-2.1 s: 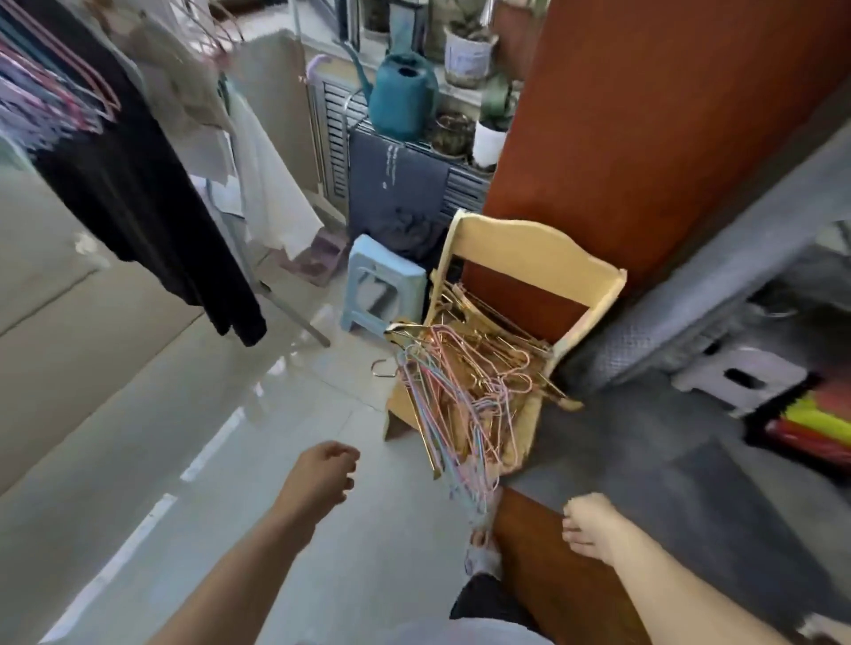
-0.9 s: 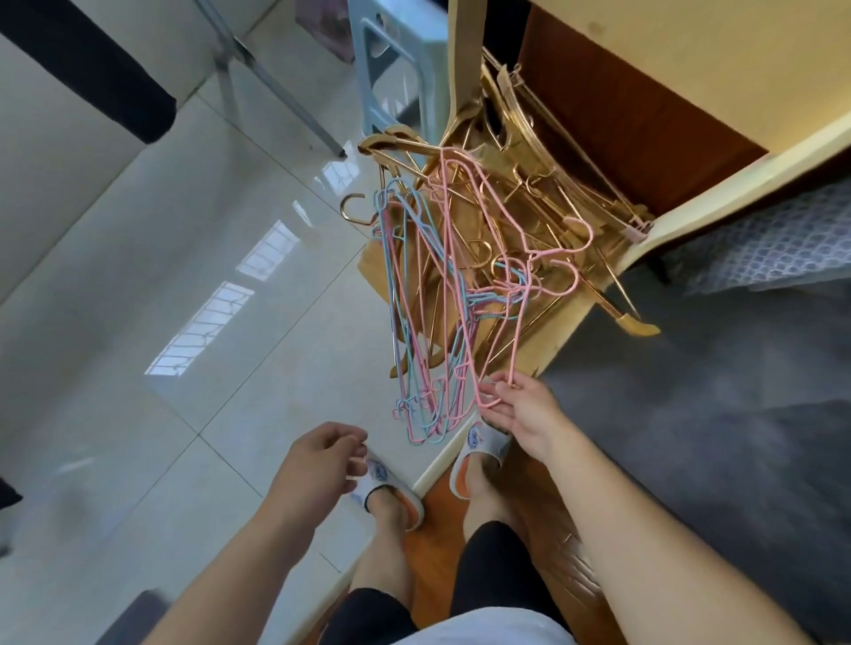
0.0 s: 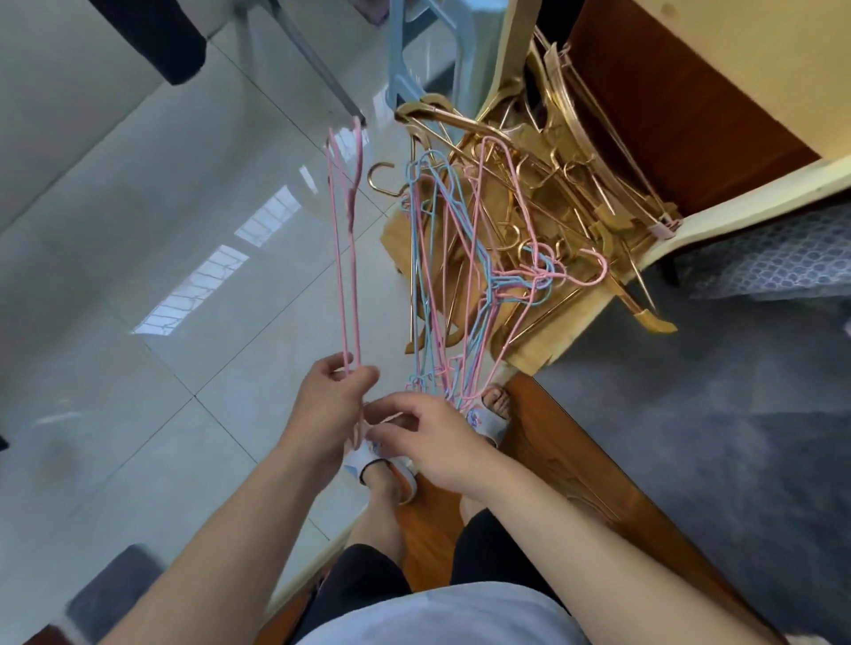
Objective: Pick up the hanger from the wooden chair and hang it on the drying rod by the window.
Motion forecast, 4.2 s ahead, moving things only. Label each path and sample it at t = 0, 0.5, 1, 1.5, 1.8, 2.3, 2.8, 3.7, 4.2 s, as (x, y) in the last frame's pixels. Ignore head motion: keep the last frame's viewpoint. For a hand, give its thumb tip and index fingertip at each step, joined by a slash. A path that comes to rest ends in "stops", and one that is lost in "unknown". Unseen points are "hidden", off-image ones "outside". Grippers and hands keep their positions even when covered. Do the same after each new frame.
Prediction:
pink wire hanger: (346, 266) (213, 359) (228, 349) (137, 225) outside outside hidden hidden hidden
pink wire hanger: (508, 273) (503, 274) (511, 264) (562, 223) (426, 201) outside hidden hidden hidden
left hand: (374, 369)/(354, 356) (239, 472)/(217, 453) (248, 467)/(225, 446) (210, 394)/(195, 371) (73, 457)/(58, 422) outside unknown
right hand: (375, 423)/(361, 411) (484, 383)/(480, 380) (516, 329)/(496, 336) (624, 282)/(578, 318) (477, 246)/(447, 278) outside unknown

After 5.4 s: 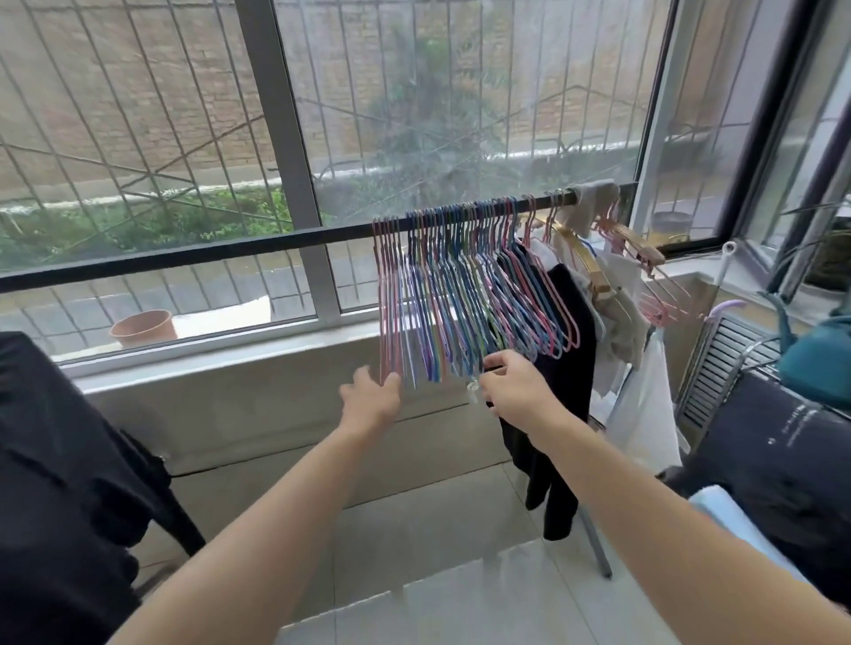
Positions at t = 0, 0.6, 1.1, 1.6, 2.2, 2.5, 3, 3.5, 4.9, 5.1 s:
left hand: (391, 374)/(364, 369) outside outside outside outside outside outside outside outside outside
right hand: (486, 379)/(484, 364) outside outside outside outside outside outside outside outside outside

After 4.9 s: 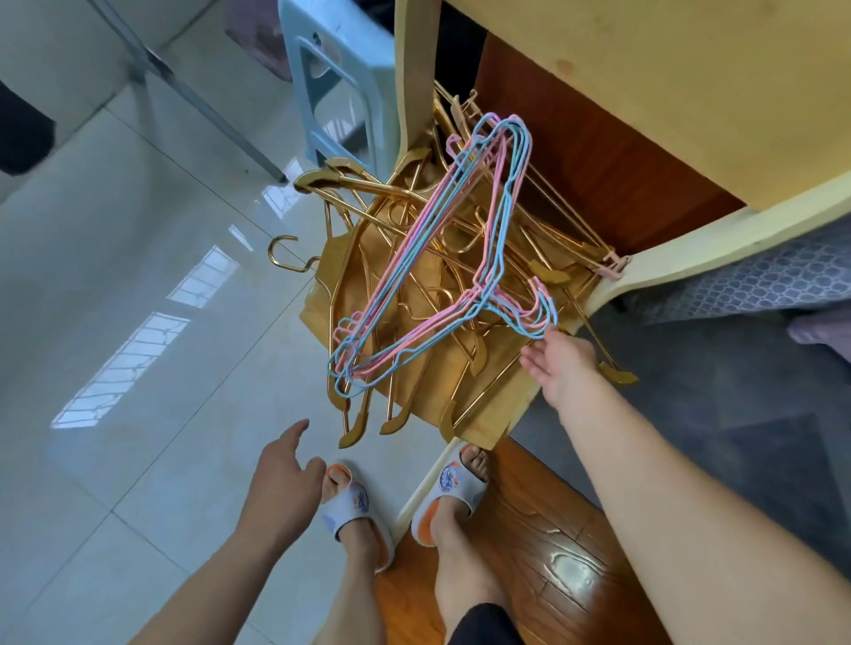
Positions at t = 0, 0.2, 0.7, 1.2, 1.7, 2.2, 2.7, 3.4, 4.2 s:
light blue wire hanger: (452, 273) (449, 272) (438, 282) (198, 350) (98, 424) outside outside hidden hidden
pale teal wire hanger: hidden hidden hidden (448, 279) (453, 279) (374, 319) outside hidden hidden
left hand: (311, 455)/(302, 415) (309, 459)/(301, 419) (372, 402)/(299, 335) (146, 530)/(94, 499) (53, 613)/(22, 594) outside outside unknown
right hand: (543, 330)/(538, 338) (551, 327)/(548, 331) (576, 331)/(566, 323) (382, 426)/(376, 427) (368, 379)/(361, 382) (351, 494)/(335, 513) outside unknown

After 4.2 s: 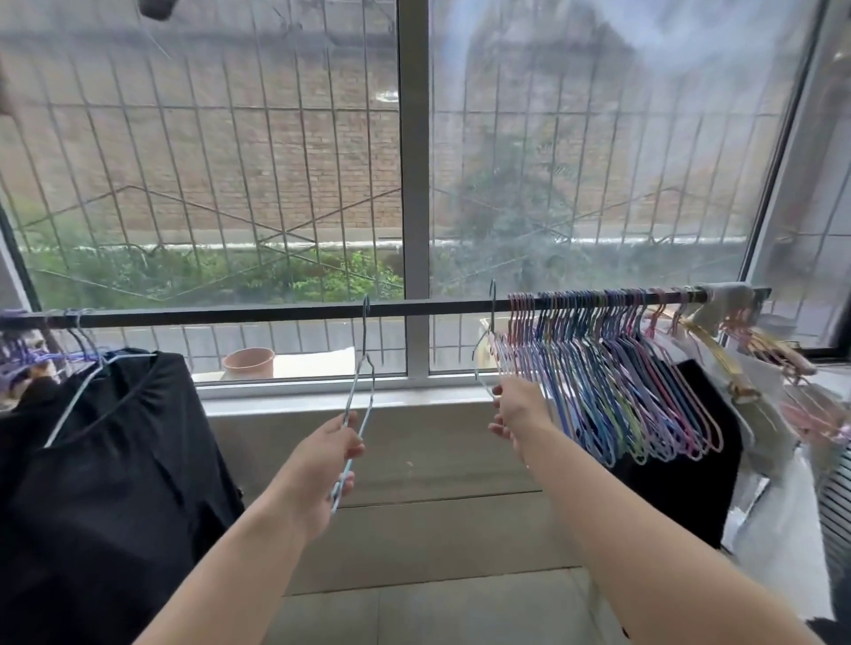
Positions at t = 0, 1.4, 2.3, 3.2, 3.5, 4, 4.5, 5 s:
light blue wire hanger: (358, 406) (505, 378) hidden hidden hidden hidden hidden hidden
pale teal wire hanger: (489, 362) (514, 386) hidden hidden hidden hidden hidden hidden
left hand: (358, 443)/(367, 418) (525, 409)/(500, 391) outside outside outside outside outside outside
right hand: (508, 390)/(494, 393) (637, 421)/(627, 423) outside outside outside outside outside outside

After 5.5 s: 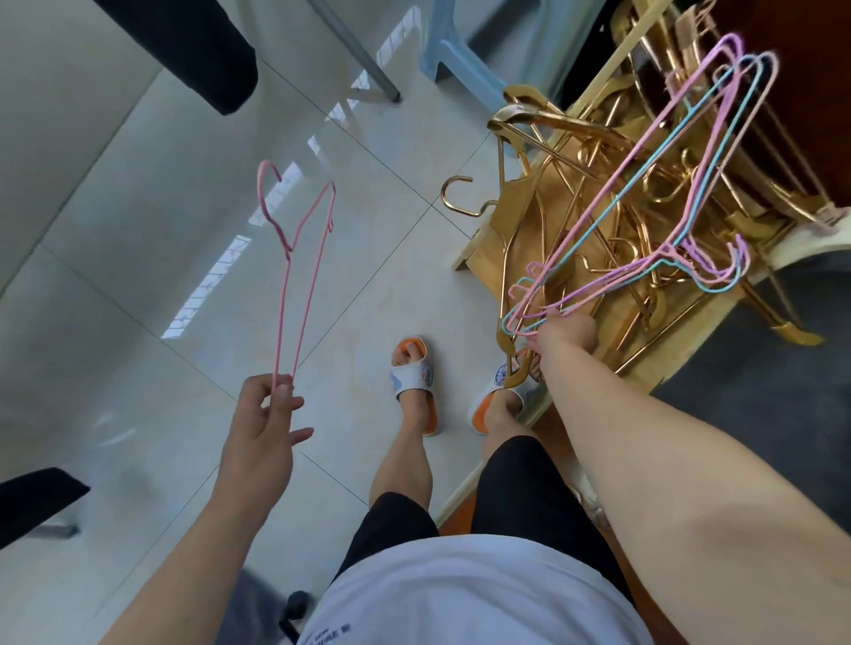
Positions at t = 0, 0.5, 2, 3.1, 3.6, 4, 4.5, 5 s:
pink wire hanger: (641, 219) (666, 240) hidden hidden hidden hidden hidden hidden
right hand: (552, 314)/(552, 314) (609, 355)/(598, 345) unknown

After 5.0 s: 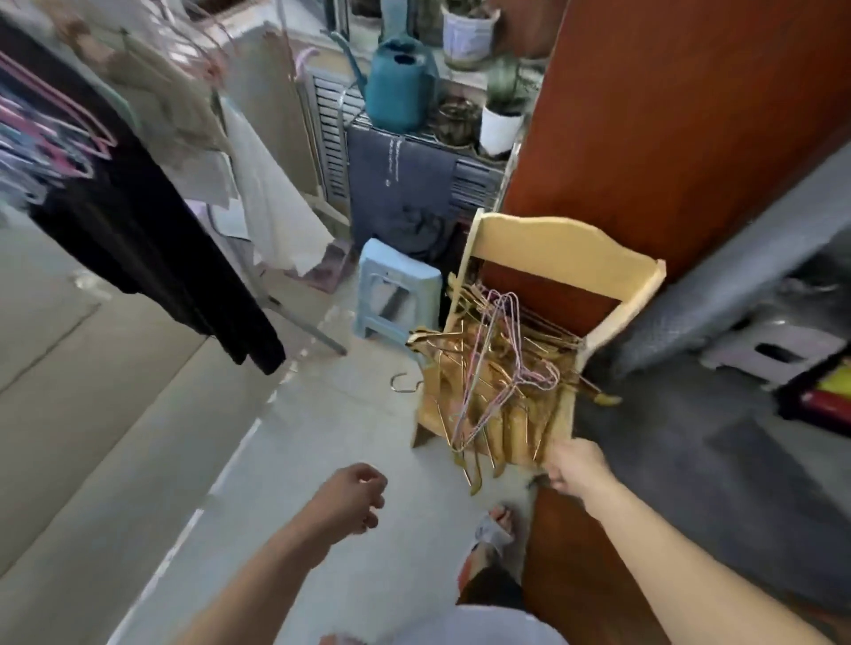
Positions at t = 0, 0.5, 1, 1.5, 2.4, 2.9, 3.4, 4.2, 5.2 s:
teal wire hanger: (492, 372) (492, 372) (499, 367) (499, 364) (377, 403) (358, 412) (362, 388) (288, 448) hidden
magenta wire hanger: (487, 364) (487, 364) (487, 364) (487, 364) (487, 364) (499, 361) (492, 361) (437, 378) outside
left hand: (376, 488)/(382, 493) (465, 456)/(469, 458) (477, 431)/(450, 407) (477, 431)/(461, 409) (365, 508)/(344, 481) (365, 513)/(340, 494) (356, 490)/(337, 465) (335, 535)/(329, 531) unknown
right hand: (558, 455)/(549, 459) (575, 420)/(568, 421) (542, 440)/(537, 441) (545, 452)/(539, 454) (493, 439)/(491, 447) (486, 421)/(482, 422) (503, 415)/(499, 418) (481, 405)/(479, 405) outside

